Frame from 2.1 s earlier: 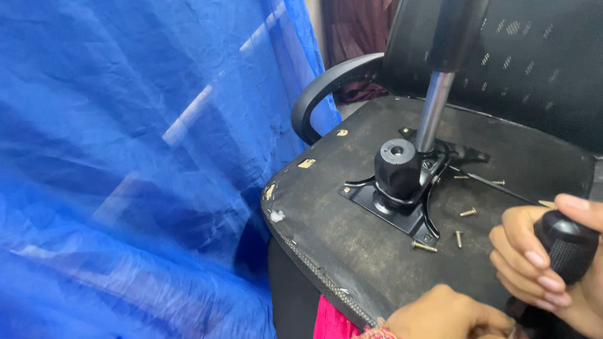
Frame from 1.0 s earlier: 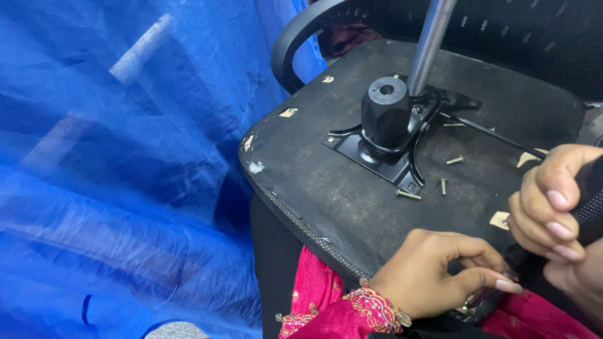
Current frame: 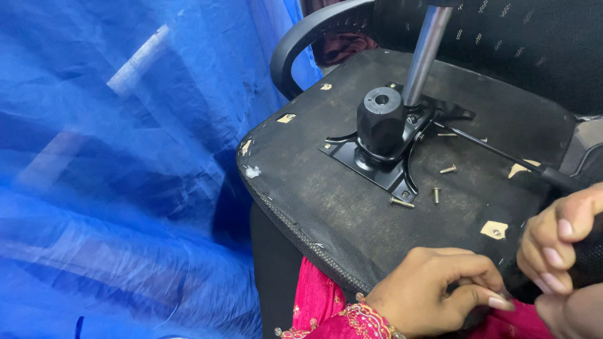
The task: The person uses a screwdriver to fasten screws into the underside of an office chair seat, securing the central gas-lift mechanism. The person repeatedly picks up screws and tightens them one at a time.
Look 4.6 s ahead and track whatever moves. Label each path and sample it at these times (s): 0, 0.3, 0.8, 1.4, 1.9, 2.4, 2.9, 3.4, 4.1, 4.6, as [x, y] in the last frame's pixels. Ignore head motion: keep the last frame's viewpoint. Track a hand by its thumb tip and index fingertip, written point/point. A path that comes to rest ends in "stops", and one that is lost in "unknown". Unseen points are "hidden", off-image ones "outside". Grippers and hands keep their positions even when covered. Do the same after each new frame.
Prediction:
black-handled screwdriver: [537, 278] [550, 252] [544, 226] [548, 216] [563, 226] [536, 213] [528, 219] [481, 230] [476, 232] [483, 205]
long silver screw: [401, 202] [401, 202] [401, 202] [401, 202] [401, 202] [404, 203] [407, 204] [398, 193] [408, 192] [406, 191]
left hand: [490, 298]/[492, 298] [513, 307]/[507, 272] [555, 278]/[534, 252] [542, 273]/[518, 239] [538, 280]/[526, 239] [427, 216]/[424, 216] [409, 208]/[391, 196] [401, 192]/[392, 187] [407, 191]/[407, 186] [407, 189]/[403, 181]
right hand: [573, 230]/[570, 254] [586, 209]/[565, 213] [590, 174]/[573, 200] [585, 148]/[569, 212] [596, 193]/[558, 203] [577, 154]/[548, 164] [484, 182]/[487, 182] [440, 198]/[449, 203] [437, 197]/[444, 205] [456, 169]/[465, 177]

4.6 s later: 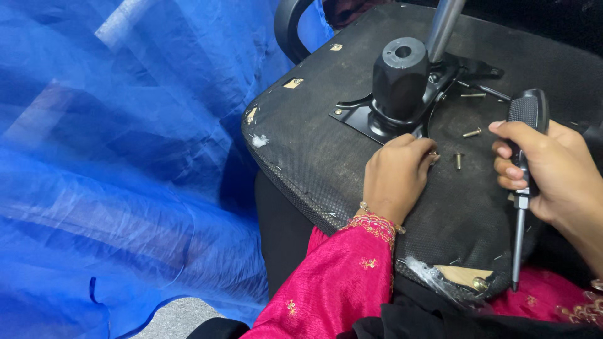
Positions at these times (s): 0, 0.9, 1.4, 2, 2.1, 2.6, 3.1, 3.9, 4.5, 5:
black-handled screwdriver: [524, 174] [504, 192] [494, 148] [537, 84] [539, 81] [551, 78] [554, 81] [552, 82] [540, 58] [527, 61]
left hand: [436, 154]/[432, 145] [438, 153]/[435, 146] [440, 155]/[435, 148] [435, 157]/[434, 149] [435, 157]/[436, 146] [436, 152]/[434, 143] [442, 152]/[441, 144] [440, 154]/[437, 147] [438, 157]/[438, 146] [452, 151]/[440, 142]
right hand: [496, 133]/[507, 141] [465, 150]/[477, 161] [501, 98]/[484, 102] [564, 49]/[546, 46] [568, 47]/[545, 44] [594, 40]/[570, 31] [600, 45]/[579, 35] [594, 54]/[574, 48] [551, 43]/[575, 1] [520, 64]/[547, 11]

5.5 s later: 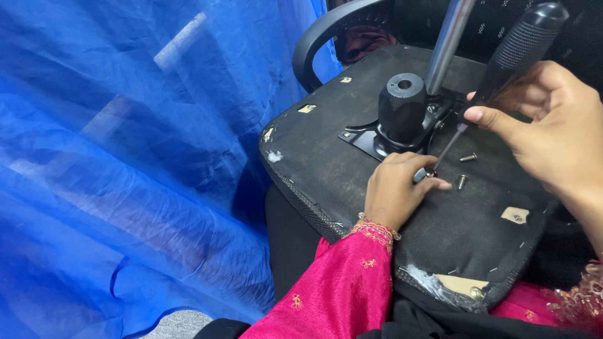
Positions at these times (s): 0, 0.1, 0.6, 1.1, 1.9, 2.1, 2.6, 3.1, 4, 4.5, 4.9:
black-handled screwdriver: [488, 94] [486, 97] [498, 99] [491, 99] [511, 100] [507, 97] [503, 92] [512, 99] [458, 190] [446, 158] [446, 158]
left hand: [443, 179]/[433, 164] [442, 182]/[429, 168] [437, 177]/[429, 170] [439, 175]/[428, 166] [433, 175]/[431, 169] [433, 173]/[429, 168] [433, 173]/[434, 166] [436, 175]/[435, 167] [416, 165]/[378, 143] [424, 178]/[379, 138] [421, 172]/[377, 137]
right hand: [475, 113]/[494, 80] [471, 115]/[493, 81] [473, 130]/[467, 110] [459, 133]/[472, 109] [494, 124]/[489, 93] [492, 121]/[483, 92] [485, 114]/[487, 93] [499, 103]/[505, 89] [454, 182]/[480, 170] [441, 184]/[441, 170] [440, 174]/[442, 168]

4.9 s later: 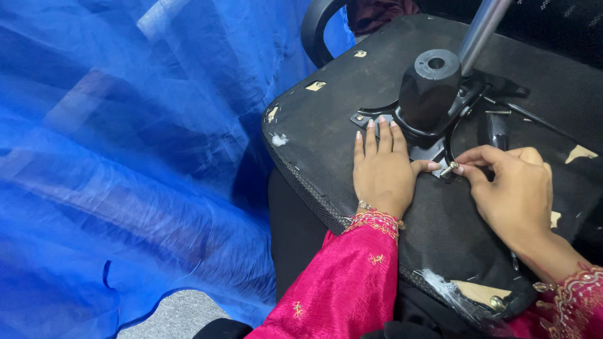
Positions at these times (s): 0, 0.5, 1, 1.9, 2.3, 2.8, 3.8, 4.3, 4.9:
long silver screw: [449, 169] [451, 168] [451, 168] [449, 168] [451, 167] [454, 173] [460, 161] [448, 160] [445, 169]
left hand: [440, 164]/[390, 121] [441, 162]/[391, 120] [441, 163]/[391, 121] [439, 162]/[391, 121] [437, 146]/[387, 117] [412, 146]/[368, 122] [452, 177]/[359, 119] [426, 155]/[356, 118] [427, 153]/[356, 118]
right hand: [461, 167]/[464, 159] [463, 173]/[459, 158] [462, 171]/[456, 155] [457, 173]/[451, 159] [455, 172]/[451, 160] [462, 179]/[457, 166] [474, 159]/[469, 152] [466, 155]/[456, 146] [461, 163]/[454, 157]

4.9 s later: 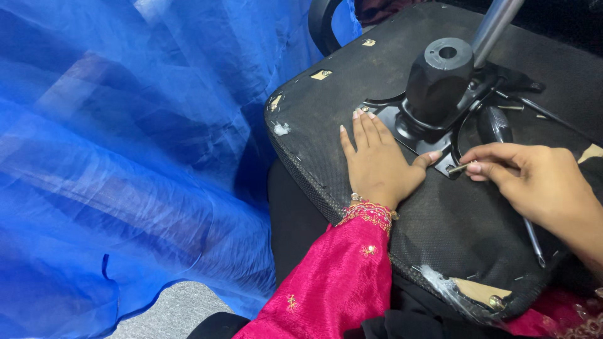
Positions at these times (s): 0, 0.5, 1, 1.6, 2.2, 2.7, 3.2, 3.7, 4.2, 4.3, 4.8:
black-handled screwdriver: [510, 168] [510, 168] [510, 168] [510, 168] [510, 168] [510, 168] [510, 168] [544, 174] [555, 174] [563, 167] outside
right hand: [476, 164]/[469, 157] [478, 166]/[471, 159] [476, 161]/[467, 153] [458, 163]/[457, 152] [460, 158]/[464, 156] [446, 162]/[454, 157] [453, 164]/[456, 160] [503, 149]/[517, 132] [510, 165]/[526, 150] [517, 156]/[530, 140] [535, 119]/[540, 97]

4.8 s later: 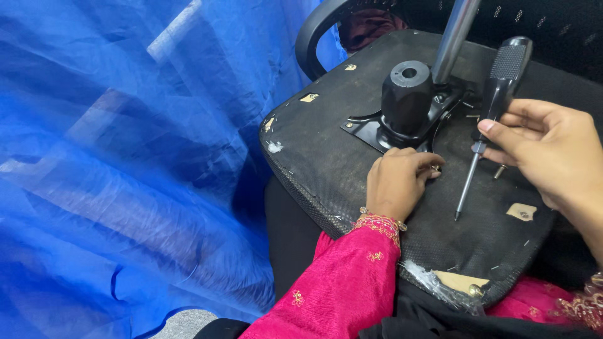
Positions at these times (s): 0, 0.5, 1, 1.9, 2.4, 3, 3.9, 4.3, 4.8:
black-handled screwdriver: [488, 122] [510, 95] [546, 79] [521, 85] [495, 83] [502, 86] [505, 79] [551, 120] [531, 149]
left hand: [439, 171]/[438, 158] [437, 173]/[436, 163] [434, 172]/[433, 163] [444, 176]/[436, 161] [445, 166]/[438, 154] [448, 180]/[437, 157] [441, 174]/[430, 170] [441, 173]/[441, 165] [441, 167]/[440, 165]
right hand: [487, 126]/[492, 108] [498, 109]/[513, 95] [511, 108]/[539, 77] [491, 115]/[519, 78] [463, 120]/[481, 98] [492, 109]/[488, 82] [493, 98]/[510, 78] [552, 113]/[565, 99] [530, 142]/[528, 149]

